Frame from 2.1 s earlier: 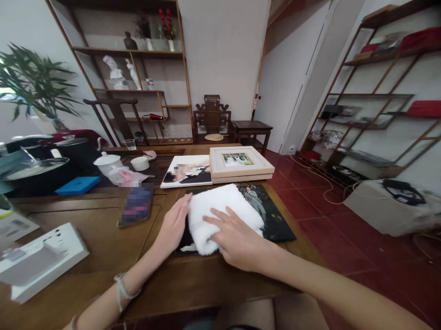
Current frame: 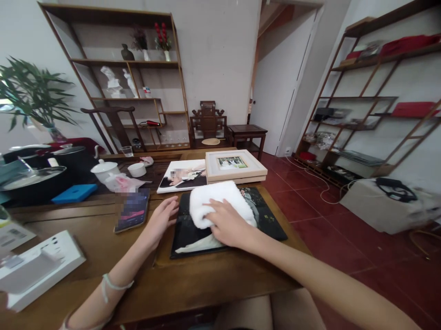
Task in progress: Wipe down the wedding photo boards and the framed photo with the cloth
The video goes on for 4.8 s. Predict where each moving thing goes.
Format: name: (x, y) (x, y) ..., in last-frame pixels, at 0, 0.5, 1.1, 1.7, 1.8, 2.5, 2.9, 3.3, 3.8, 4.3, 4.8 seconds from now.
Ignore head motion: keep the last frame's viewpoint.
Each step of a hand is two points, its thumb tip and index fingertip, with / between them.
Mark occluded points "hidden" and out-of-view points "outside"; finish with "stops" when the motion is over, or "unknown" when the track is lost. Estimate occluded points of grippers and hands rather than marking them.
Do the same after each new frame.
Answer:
white folded cloth: (219, 203) (219, 221) (229, 210) (333, 191) (306, 204) (302, 198) (279, 184) (258, 211) (258, 210) stops
dark wedding photo board with white back and stand: (226, 221) (226, 221) (224, 225) (257, 194) (244, 206) (217, 229) (217, 224) stops
left hand: (177, 199)/(179, 198) (172, 196)/(178, 194) (150, 180)/(172, 176) (197, 201)/(202, 198) (189, 200)/(193, 196) (180, 205)/(189, 209) (193, 207)/(188, 209) (191, 214)/(177, 216) (194, 221)/(181, 214) (192, 224)/(185, 209) (187, 220)/(190, 208)
right hand: (215, 226)/(202, 221) (220, 260)/(213, 256) (233, 241)/(225, 249) (296, 177)/(302, 172) (281, 189)/(284, 185) (315, 185)/(316, 183) (284, 202)/(286, 209) (260, 234)/(256, 239) (260, 238)/(251, 239) (261, 238)/(250, 238) (258, 234)/(249, 237)

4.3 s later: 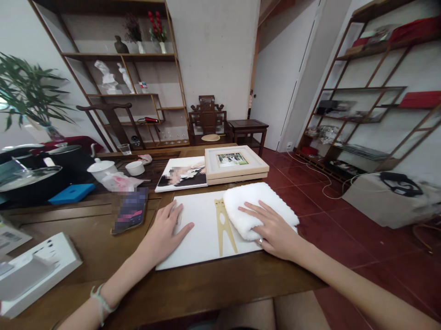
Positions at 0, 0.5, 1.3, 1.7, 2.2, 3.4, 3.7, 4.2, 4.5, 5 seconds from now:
white folded cloth: (259, 208) (258, 206) (259, 208) (264, 216) (259, 204) (244, 219) (228, 200) (222, 215) (216, 201) (221, 218)
left hand: (192, 224)/(184, 208) (186, 220)/(190, 208) stops
right hand: (263, 237)/(252, 238) (260, 234)/(251, 237) (263, 237)/(253, 240) (270, 246)/(256, 247) (261, 231)/(250, 232) (239, 251)/(225, 246) (220, 224)/(210, 219) (210, 246)/(202, 241) (203, 225)/(198, 222) (207, 249)/(201, 244)

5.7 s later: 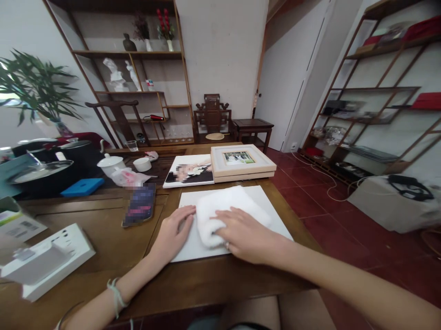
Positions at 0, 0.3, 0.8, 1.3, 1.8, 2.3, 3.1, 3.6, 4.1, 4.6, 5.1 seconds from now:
white folded cloth: (231, 212) (209, 192) (239, 190) (281, 229) (259, 192) (280, 224) (285, 235) (258, 196) (260, 214) (258, 229) (237, 199)
right hand: (226, 242)/(216, 240) (205, 210)/(194, 210) (248, 200)/(237, 205) (300, 256)/(272, 261) (265, 210)/(248, 212) (298, 250)/(273, 257) (305, 268)/(271, 271) (260, 214)/(242, 212) (263, 241)/(243, 239) (255, 256)/(240, 259) (231, 216)/(218, 213)

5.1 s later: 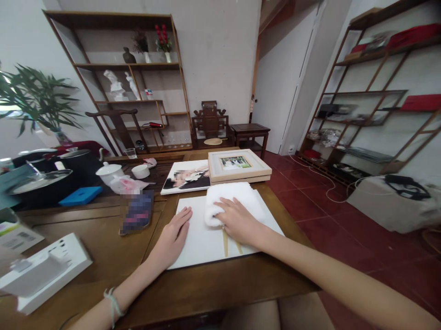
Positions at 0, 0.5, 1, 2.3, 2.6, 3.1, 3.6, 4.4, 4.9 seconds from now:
white folded cloth: (234, 204) (233, 240) (221, 215) (222, 200) (198, 197) (257, 197) (270, 219) (287, 245) (260, 202)
left hand: (190, 223)/(194, 212) (190, 222)/(196, 212) (190, 222)/(195, 212) (192, 223)/(198, 219) (192, 225)/(197, 222) (193, 225)/(197, 217) (192, 225)/(194, 213) unknown
right hand: (228, 220)/(215, 218) (220, 273)/(217, 276) (211, 240)/(203, 243) (214, 213)/(208, 217) (190, 208)/(187, 213) (261, 213)/(248, 214) (280, 244)/(264, 250) (302, 277)/(281, 286) (264, 224)/(250, 226)

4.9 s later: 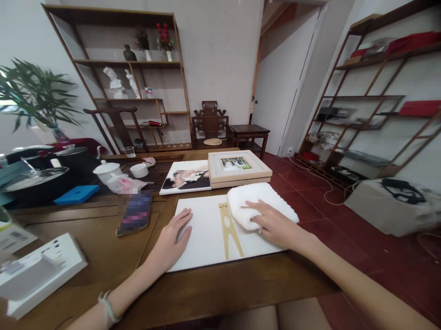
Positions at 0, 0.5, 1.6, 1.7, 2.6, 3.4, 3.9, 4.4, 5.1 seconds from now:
white folded cloth: (260, 204) (267, 220) (240, 208) (244, 221) (232, 252) (225, 244) (217, 214) (227, 230) (209, 197)
left hand: (192, 227)/(194, 215) (191, 226)/(195, 214) (189, 225)/(191, 212) (189, 225)/(192, 212) (189, 224)/(192, 213) (187, 225)/(195, 215) (183, 221)/(187, 207) (189, 225)/(195, 218) (190, 226)/(195, 222)
right hand: (265, 226)/(250, 228) (271, 245)/(252, 245) (234, 231)/(220, 228) (235, 245)/(224, 247) (209, 278)/(213, 279) (204, 279)/(206, 280) (208, 235)/(200, 236) (223, 259)/(211, 261) (203, 205)/(201, 211)

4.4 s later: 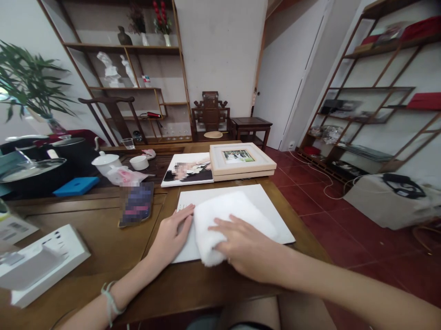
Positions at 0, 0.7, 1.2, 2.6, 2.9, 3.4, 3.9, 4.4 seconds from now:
white folded cloth: (232, 223) (213, 189) (266, 196) (268, 206) (262, 190) (281, 227) (245, 201) (239, 204)
right hand: (228, 251)/(216, 253) (207, 197)/(204, 204) (273, 215)/(259, 217) (274, 228)/(257, 231) (265, 206)/(252, 209) (292, 254)/(270, 260) (239, 221)/(224, 219) (236, 227)/(220, 224)

